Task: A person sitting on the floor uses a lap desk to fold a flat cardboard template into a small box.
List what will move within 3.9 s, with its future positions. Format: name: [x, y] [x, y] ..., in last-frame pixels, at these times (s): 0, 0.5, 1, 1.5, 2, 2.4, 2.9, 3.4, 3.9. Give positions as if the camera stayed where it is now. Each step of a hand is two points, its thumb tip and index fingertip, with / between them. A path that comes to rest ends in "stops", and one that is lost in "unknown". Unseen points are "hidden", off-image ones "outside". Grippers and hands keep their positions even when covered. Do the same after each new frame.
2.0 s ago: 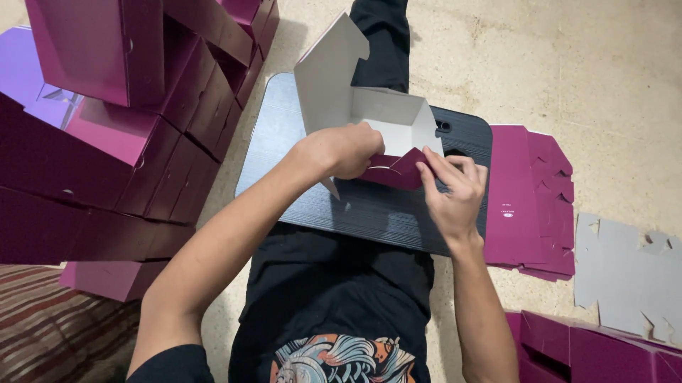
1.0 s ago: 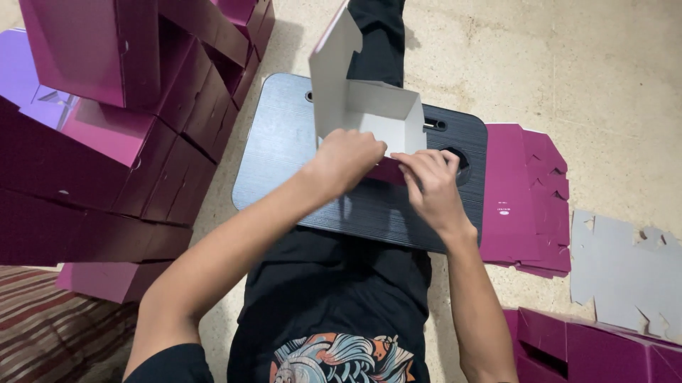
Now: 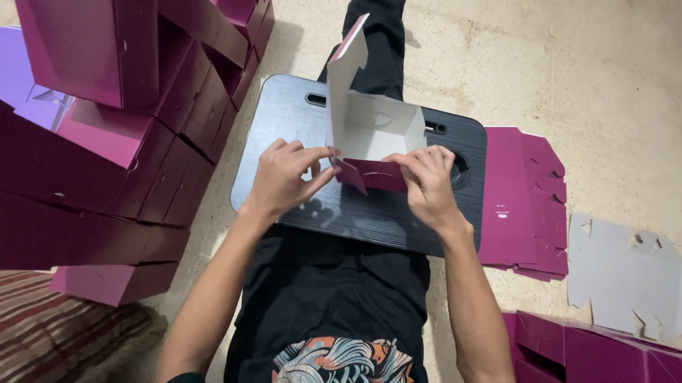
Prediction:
magenta cardboard box: [373, 136] [367, 137] [372, 149] [347, 148] [380, 162] [387, 152] [390, 153] [390, 161] [387, 161]
left hand: [333, 163]/[335, 148] [335, 160]/[326, 156] [332, 183]/[326, 190] [297, 165]/[311, 135] [335, 153]/[350, 133] [353, 139]/[360, 124] [348, 146]/[356, 129] [346, 152]/[360, 130] [342, 155]/[354, 139]
right hand: [405, 160]/[384, 158] [399, 165]/[382, 157] [357, 201]/[354, 192] [340, 224]/[327, 210] [422, 179]/[431, 167] [432, 176]/[434, 169] [433, 161]/[450, 150] [433, 163]/[449, 152] [435, 167]/[452, 150]

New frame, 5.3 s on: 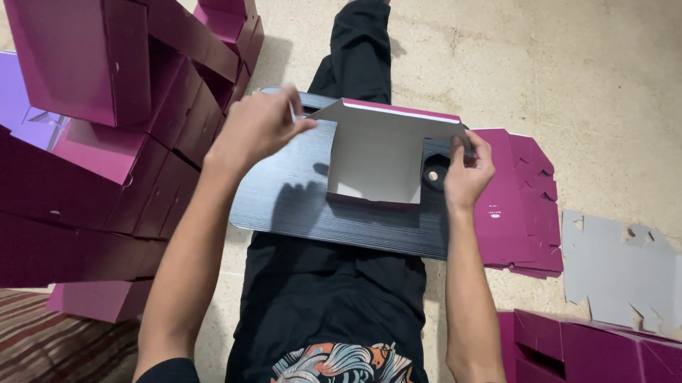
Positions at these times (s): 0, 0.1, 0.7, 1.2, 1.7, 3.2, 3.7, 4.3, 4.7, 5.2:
magenta cardboard box: [378, 154] [378, 154] [380, 145] [379, 157] [381, 158] [378, 162] [382, 164] [375, 159] [388, 170] [295, 257]
left hand: [311, 130]/[299, 119] [303, 130]/[292, 100] [326, 138]/[330, 117] [320, 151]/[324, 148] [338, 172]/[342, 145] [340, 192]/[350, 181] [335, 160]/[320, 134] [342, 156]/[329, 128] [360, 203]/[352, 134] [286, 332]/[203, 233]
right hand: [455, 138]/[462, 130] [458, 139]/[462, 127] [446, 149]/[455, 125] [457, 164]/[433, 145] [425, 182]/[429, 162] [414, 197]/[412, 188] [431, 163]/[436, 140] [419, 158]/[421, 132] [442, 173]/[433, 154] [361, 224]/[342, 213]

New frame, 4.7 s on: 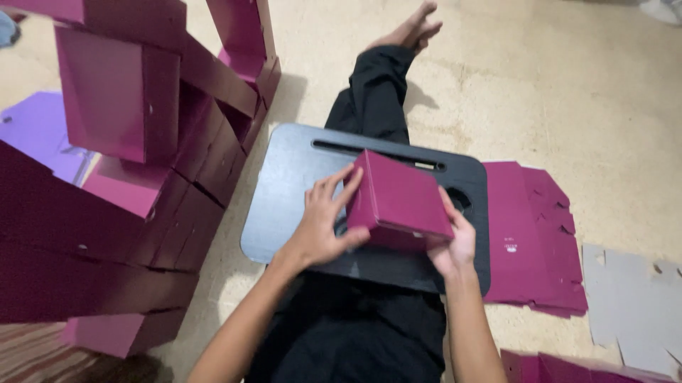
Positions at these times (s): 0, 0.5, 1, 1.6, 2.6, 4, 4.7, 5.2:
magenta cardboard box: [397, 202] [307, 291] outside outside [29, 345] [57, 320] [63, 320] [55, 328]
left hand: [371, 237]/[362, 168] [298, 372]/[219, 269] outside outside [87, 357]/outside [131, 330]/[25, 348] [151, 327]/[30, 348] [126, 354]/[31, 346]
right hand: [450, 204]/[441, 185] [371, 256]/[352, 244] [339, 273]/[317, 268] [414, 224]/[411, 218] [414, 223]/[411, 219] [419, 224]/[415, 218] stops

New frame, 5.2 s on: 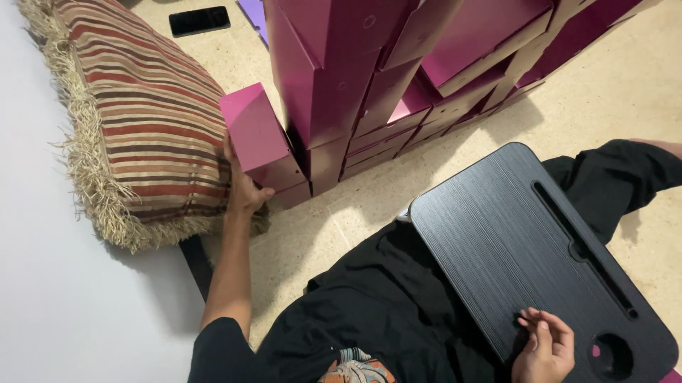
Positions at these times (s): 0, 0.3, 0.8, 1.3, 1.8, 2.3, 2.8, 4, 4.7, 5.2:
left hand: [276, 193]/[240, 134] [281, 180]/[232, 129] [288, 179]/[231, 125] [292, 179]/[243, 127] [293, 181]/[241, 128] [273, 192]/[235, 135] [282, 181]/[232, 135] [285, 191]/[244, 144] [296, 195]/[257, 152] [306, 194]/[242, 152]
right hand: [546, 323]/[547, 317] [545, 323]/[547, 316] [547, 323]/[548, 316] [548, 322]/[550, 316] [546, 323]/[548, 315] [546, 323]/[548, 316] [546, 320]/[548, 313] [546, 321]/[547, 314] [530, 310]/[529, 301] [327, 221]/[314, 196]

